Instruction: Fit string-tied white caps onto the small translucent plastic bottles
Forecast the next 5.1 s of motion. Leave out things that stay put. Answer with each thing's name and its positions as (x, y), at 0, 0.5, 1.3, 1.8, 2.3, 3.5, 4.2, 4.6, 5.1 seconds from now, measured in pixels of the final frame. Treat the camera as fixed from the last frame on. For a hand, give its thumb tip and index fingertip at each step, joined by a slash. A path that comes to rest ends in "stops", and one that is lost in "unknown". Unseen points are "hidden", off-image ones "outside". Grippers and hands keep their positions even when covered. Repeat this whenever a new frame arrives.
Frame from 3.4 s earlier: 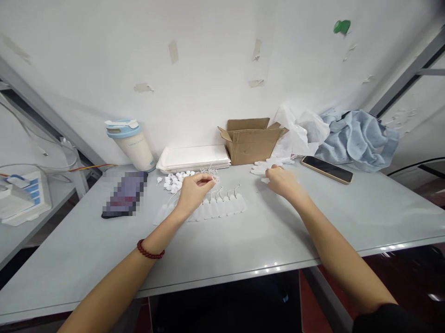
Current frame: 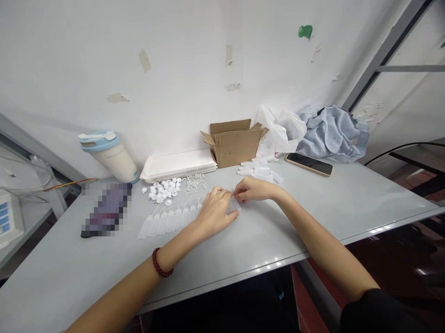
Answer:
white nozzle cap with string: hidden hidden hidden (201, 177) (211, 184) (218, 181) (220, 174) (221, 177) (222, 179)
left hand: (236, 211)/(236, 199) (235, 204)/(232, 193) (212, 187)/(210, 191) (202, 179)/(203, 177) (211, 185)/(211, 185) (215, 187)/(221, 182) (217, 191)/(224, 179) (222, 192)/(222, 179) (226, 196)/(228, 182)
right hand: (239, 199)/(238, 204) (239, 198)/(239, 203) (249, 174)/(244, 169) (245, 177)/(241, 174) (219, 191)/(216, 186) (222, 189)/(214, 179) (221, 185)/(219, 177) (223, 186)/(217, 180) (223, 187)/(216, 186)

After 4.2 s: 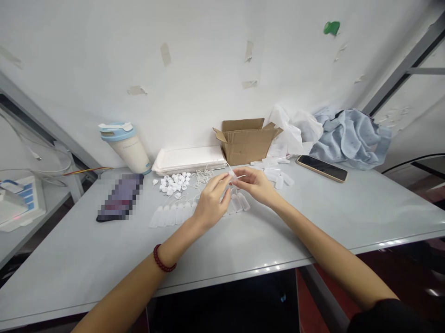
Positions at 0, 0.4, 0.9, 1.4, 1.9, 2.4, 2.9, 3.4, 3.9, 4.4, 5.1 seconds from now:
small translucent plastic bottle: (233, 179) (234, 183) (234, 187) (238, 189) (252, 197) (251, 200) stops
white nozzle cap with string: (230, 172) (231, 175) (231, 177) (235, 178) (247, 188) hidden hidden hidden (246, 192) stops
left hand: (228, 188)/(236, 176) (233, 189)/(234, 176) (237, 194)/(240, 179) (239, 195)/(241, 180) (254, 205)/(253, 191) (254, 207)/(252, 196) (251, 207)/(250, 196) (244, 197)/(240, 187) (189, 181)/(194, 180) (193, 185)/(201, 185) (189, 183)/(196, 176)
right hand: (232, 182)/(230, 175) (234, 183)/(229, 177) (234, 184)/(227, 183) (236, 186)/(230, 188) (254, 194)/(253, 197) (255, 198)/(254, 200) (253, 198)/(252, 199) (252, 192)/(253, 195) (259, 170)/(253, 166) (256, 175)/(251, 167) (256, 176)/(251, 171)

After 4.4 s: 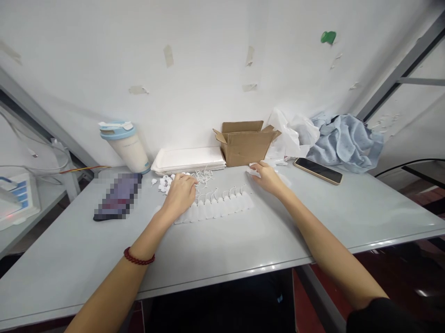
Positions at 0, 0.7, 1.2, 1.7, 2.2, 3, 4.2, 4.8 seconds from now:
small translucent plastic bottle: hidden hidden hidden hidden hidden hidden (225, 188) (225, 199)
white nozzle cap with string: hidden hidden hidden hidden hidden hidden (219, 188) (202, 177)
left hand: (192, 185)/(200, 185) (188, 183)/(195, 176) (189, 178)/(193, 167) (188, 175)/(192, 161) (195, 180)/(199, 169) (209, 186)/(217, 173) (221, 190)/(225, 191) (204, 176)/(205, 179)
right hand: (254, 176)/(249, 168) (255, 177)/(249, 172) (246, 175)/(243, 171) (246, 175)/(242, 172) (244, 177)/(240, 174) (231, 186)/(227, 171) (227, 196)/(222, 183) (229, 208)/(223, 186)

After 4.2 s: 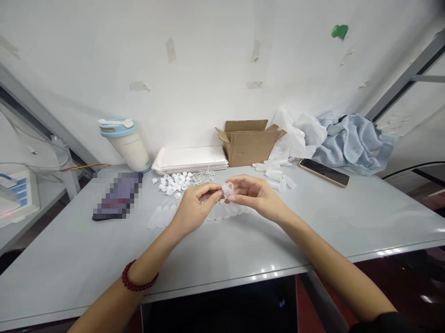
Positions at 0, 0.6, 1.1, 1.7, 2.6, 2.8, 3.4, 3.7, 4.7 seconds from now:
small translucent plastic bottle: (228, 191) (228, 203) (233, 192) (230, 199) (232, 192) (233, 191) (234, 190) (235, 189) (225, 195)
white nozzle cap with string: (222, 190) (204, 178) (213, 184) (220, 195) (216, 189) (218, 188) (225, 185) (228, 184) (219, 188)
left hand: (223, 192)/(228, 193) (206, 177)/(207, 180) (213, 182)/(213, 188) (221, 193)/(224, 195) (217, 184)/(216, 193) (267, 195)/(274, 202) (275, 180)/(279, 188) (226, 186)/(229, 188) (217, 192)/(220, 190)
right hand: (230, 199)/(225, 184) (232, 212)/(226, 188) (235, 202)/(233, 181) (230, 207)/(222, 181) (231, 195)/(228, 189) (231, 192)/(228, 188) (236, 184)/(231, 183) (225, 193)/(222, 187) (224, 201)/(219, 191)

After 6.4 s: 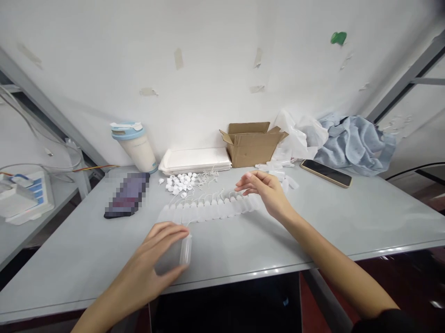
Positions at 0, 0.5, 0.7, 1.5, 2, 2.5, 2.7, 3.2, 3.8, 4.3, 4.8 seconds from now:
small translucent plastic bottle: (186, 252) (166, 255) stops
small translucent plastic bottle: hidden hidden hidden hidden hidden (274, 180) (272, 179) (231, 195) (233, 195) (233, 197) (229, 194)
white nozzle cap with string: (189, 236) (173, 240) (172, 238) (171, 237) (171, 237) (171, 237) (171, 237) hidden hidden hidden hidden
white nozzle cap with string: hidden hidden hidden hidden hidden (197, 174) (196, 173) (222, 190) stops
left hand: (185, 258)/(192, 235) (165, 262)/(174, 238) (166, 260)/(175, 236) (185, 189)/(188, 187) (195, 180)/(202, 180) (196, 176)/(201, 174) (196, 173)/(198, 173) (222, 190)/(222, 190) (225, 193)/(226, 193) (226, 194)/(228, 198) (213, 177)/(225, 195)
right hand: (247, 173)/(243, 182) (255, 164)/(255, 171) (256, 164)/(255, 171) (258, 168)/(258, 171) (271, 175)/(266, 173) (276, 185)/(271, 181) (269, 183)/(265, 180) (231, 200)/(226, 193) stops

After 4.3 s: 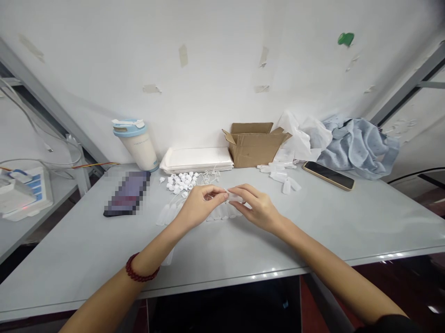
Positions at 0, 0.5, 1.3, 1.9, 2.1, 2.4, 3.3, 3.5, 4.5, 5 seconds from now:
small translucent plastic bottle: (236, 197) (232, 194) (234, 199) (226, 211) (211, 229) (189, 255) (178, 251) stops
white nozzle cap with string: (227, 193) (228, 191) (233, 189) (225, 198) (211, 216) (191, 238) (181, 235) stops
left hand: (229, 194)/(230, 198) (217, 177)/(228, 196) (233, 205)/(239, 192) (224, 220)/(230, 202) (211, 237)/(216, 216) (185, 264)/(194, 241) (174, 259)/(185, 238) (174, 260)/(185, 236) (204, 185)/(205, 186) (200, 185)/(200, 188)
right hand: (234, 202)/(226, 193) (233, 199)/(227, 192) (236, 190)/(228, 192) (230, 201)/(225, 207) (231, 200)/(227, 205) (232, 197)/(229, 204) (236, 193)/(232, 200) (236, 192)/(233, 199) (273, 176)/(267, 176) (287, 180)/(283, 178)

